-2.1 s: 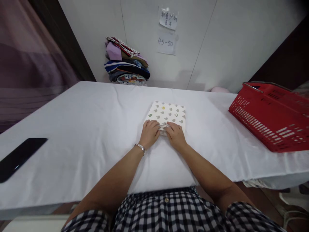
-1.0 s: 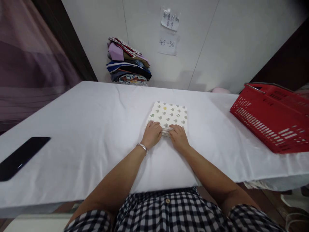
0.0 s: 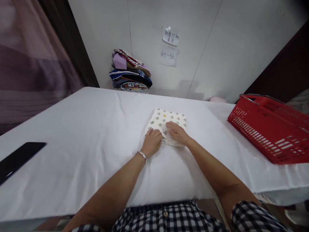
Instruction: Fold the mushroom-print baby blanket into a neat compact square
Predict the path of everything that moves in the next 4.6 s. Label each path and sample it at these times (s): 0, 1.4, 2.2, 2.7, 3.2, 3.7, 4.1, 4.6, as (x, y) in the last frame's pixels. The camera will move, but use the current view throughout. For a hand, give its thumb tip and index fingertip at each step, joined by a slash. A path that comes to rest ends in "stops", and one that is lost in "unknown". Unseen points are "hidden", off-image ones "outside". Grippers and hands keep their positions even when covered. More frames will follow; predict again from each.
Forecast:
left hand: (160, 140)/(163, 140) (159, 140)/(165, 138) (160, 140)/(165, 139) (160, 138)/(161, 136) (163, 138)/(165, 138) (168, 139)/(170, 138) (170, 138)/(171, 139) (169, 139)/(170, 141)
right hand: (168, 131)/(165, 127) (159, 121)/(159, 115) (177, 133)/(174, 129) (181, 143)/(179, 137) (180, 142)/(176, 138) (182, 143)/(176, 138) (183, 141)/(177, 138) (182, 143)/(176, 140)

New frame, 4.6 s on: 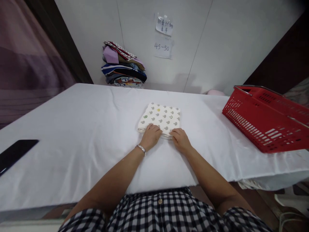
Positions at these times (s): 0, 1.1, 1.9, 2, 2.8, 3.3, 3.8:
left hand: (160, 133)/(162, 135) (161, 133)/(163, 136) (144, 131)/(146, 127) (140, 130)/(142, 127) (144, 118)/(143, 121) stops
right hand: (173, 136)/(168, 134) (171, 136)/(166, 133) (168, 139)/(163, 134) (168, 139)/(163, 134) (175, 127)/(172, 126) (172, 129)/(178, 123) (172, 130)/(176, 124)

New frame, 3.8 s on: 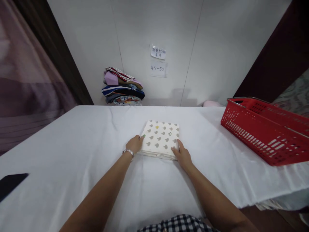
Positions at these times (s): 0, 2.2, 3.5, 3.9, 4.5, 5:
white mushroom-print baby blanket: (160, 137) (161, 143) (160, 142) (161, 142) (161, 143) (165, 144)
left hand: (144, 136)/(141, 140) (143, 130)/(142, 134) (143, 129)/(143, 132) (146, 135)/(142, 137) (146, 143)/(141, 143) (153, 149)/(146, 138)
right hand: (173, 148)/(178, 140) (172, 127)/(175, 128) (172, 125)/(173, 128) (176, 138)/(177, 136) (179, 146)/(181, 139) (165, 159)/(162, 147)

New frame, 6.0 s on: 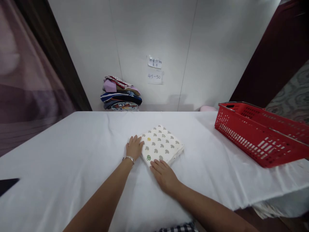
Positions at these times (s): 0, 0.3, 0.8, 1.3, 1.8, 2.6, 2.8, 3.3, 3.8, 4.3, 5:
white mushroom-print baby blanket: (159, 146) (158, 146) (156, 143) (151, 143) (147, 141) stops
left hand: (143, 143)/(143, 139) (157, 166)/(158, 155) (139, 161)/(146, 153) (148, 162)/(154, 154) (132, 158)/(140, 149) (146, 161)/(151, 156) (147, 159)/(152, 157) (148, 164)/(152, 158) (153, 165)/(154, 156) (150, 162)/(154, 156) (152, 161)/(154, 156)
right hand: (157, 175)/(149, 169) (170, 158)/(165, 153) (175, 154)/(172, 151) (173, 147)/(173, 142) (166, 152)/(164, 150) (155, 157)/(151, 156) (156, 160)/(152, 159) (155, 161)/(152, 162) (173, 138)/(171, 135) (173, 135)/(167, 132) (166, 138)/(163, 136)

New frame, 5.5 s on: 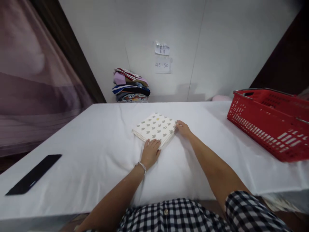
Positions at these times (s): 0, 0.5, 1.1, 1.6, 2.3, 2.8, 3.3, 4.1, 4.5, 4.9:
left hand: (159, 149)/(162, 144) (143, 154)/(150, 147) (154, 146)/(156, 141) (159, 148)/(158, 140) (164, 153)/(158, 139) (165, 154)/(159, 139) (166, 155)/(159, 138) (164, 153)/(159, 140) (158, 148)/(157, 142) (153, 147)/(154, 146)
right hand: (176, 125)/(176, 122) (181, 139)/(181, 139) (163, 138)/(161, 133) (144, 124)/(143, 123) (134, 123)/(140, 124) (133, 125)/(139, 126) (134, 126)/(139, 125) (173, 128)/(173, 124) (181, 136)/(181, 133) (181, 141)/(179, 138)

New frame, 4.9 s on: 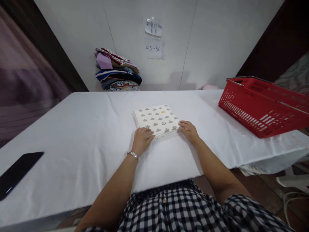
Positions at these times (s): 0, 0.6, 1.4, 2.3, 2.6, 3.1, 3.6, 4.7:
white mushroom-print baby blanket: (156, 121) (157, 120) (157, 119) (157, 121) (158, 120) (158, 121) (160, 121) (163, 119)
left hand: (154, 135)/(154, 134) (154, 135)/(154, 137) (155, 136)/(154, 136) (151, 136)/(151, 135) (151, 136)/(152, 136) (152, 136)/(152, 135) (155, 138)/(159, 136) (164, 142)/(167, 137)
right hand: (180, 127)/(178, 125) (180, 126)/(176, 126) (181, 127)/(177, 126) (179, 128)/(176, 127) (180, 129)/(178, 123) (182, 128)/(179, 123) (186, 125)/(183, 121) (182, 124)/(177, 120)

